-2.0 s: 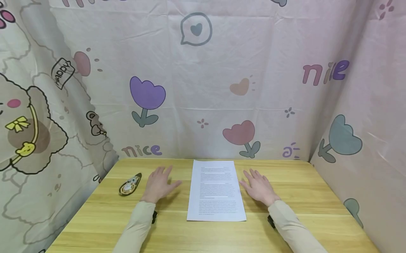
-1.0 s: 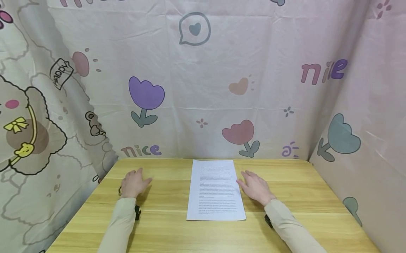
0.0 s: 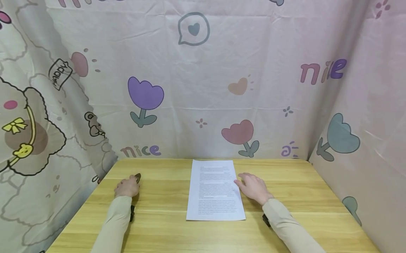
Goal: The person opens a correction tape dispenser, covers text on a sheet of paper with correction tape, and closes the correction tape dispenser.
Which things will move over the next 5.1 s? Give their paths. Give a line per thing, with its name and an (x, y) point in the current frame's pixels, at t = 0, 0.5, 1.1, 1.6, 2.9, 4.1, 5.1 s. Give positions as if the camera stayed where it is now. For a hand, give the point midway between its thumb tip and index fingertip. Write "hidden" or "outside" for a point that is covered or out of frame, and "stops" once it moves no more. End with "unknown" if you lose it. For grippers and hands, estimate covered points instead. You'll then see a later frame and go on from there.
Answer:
correction tape dispenser: (131, 184) (132, 182) (152, 175) (167, 173) (190, 183) (214, 175) (215, 174)
small dark dispenser cap: (138, 176) (138, 175) (155, 168) (169, 167) (187, 167) (201, 172) (190, 171)
left hand: (129, 182) (131, 181) (148, 174) (165, 172) (189, 169) (202, 174) (192, 173)
right hand: (233, 179) (232, 180) (228, 180) (224, 181) (206, 186) (207, 175) (210, 174)

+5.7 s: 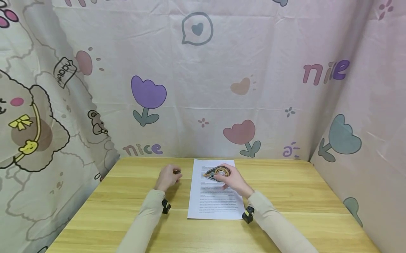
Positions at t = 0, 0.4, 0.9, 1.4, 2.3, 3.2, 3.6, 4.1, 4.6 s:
correction tape dispenser: (218, 173) (219, 172) (218, 175) (220, 176) (220, 180) (218, 187) stops
small dark dispenser cap: (177, 171) (172, 173) (175, 176) (177, 178) hidden (176, 179) stops
left hand: (177, 175) (170, 178) (173, 182) (174, 182) (186, 183) (200, 200) (201, 199) unknown
right hand: (210, 175) (210, 173) (211, 180) (212, 180) (213, 186) (211, 194) stops

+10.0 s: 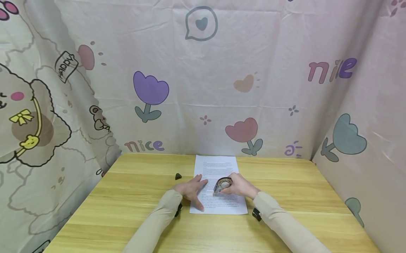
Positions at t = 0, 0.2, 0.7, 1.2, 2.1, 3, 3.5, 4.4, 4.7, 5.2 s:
correction tape dispenser: (223, 185) (223, 185) (224, 185) (225, 185) (225, 185) (228, 186) (230, 185) stops
right hand: (218, 193) (219, 193) (219, 193) (220, 193) (220, 194) (223, 194) (224, 193) stops

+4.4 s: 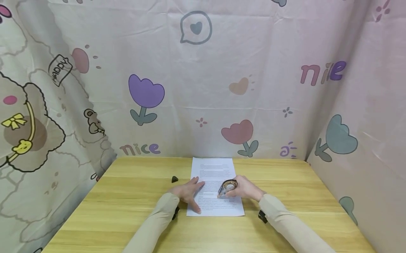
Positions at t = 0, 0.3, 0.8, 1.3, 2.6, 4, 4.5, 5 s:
correction tape dispenser: (228, 187) (228, 187) (229, 187) (230, 186) (233, 186) (234, 187) stops
right hand: (222, 195) (222, 195) (224, 195) (225, 195) (229, 195) (231, 196) stops

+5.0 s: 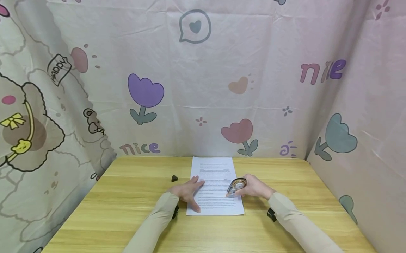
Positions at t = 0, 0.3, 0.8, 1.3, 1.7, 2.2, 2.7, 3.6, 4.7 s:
correction tape dispenser: (237, 186) (238, 186) (239, 186) (239, 186) (239, 179) (232, 175) (229, 176) (227, 175) (225, 173)
small dark dispenser cap: (174, 179) (174, 179) (174, 179) (174, 179) (174, 179) (174, 179) (175, 178) (177, 178) (189, 174)
right hand: (233, 195) (234, 194) (236, 195) (235, 195) (233, 189) (226, 183) (222, 181) (220, 180) (218, 176)

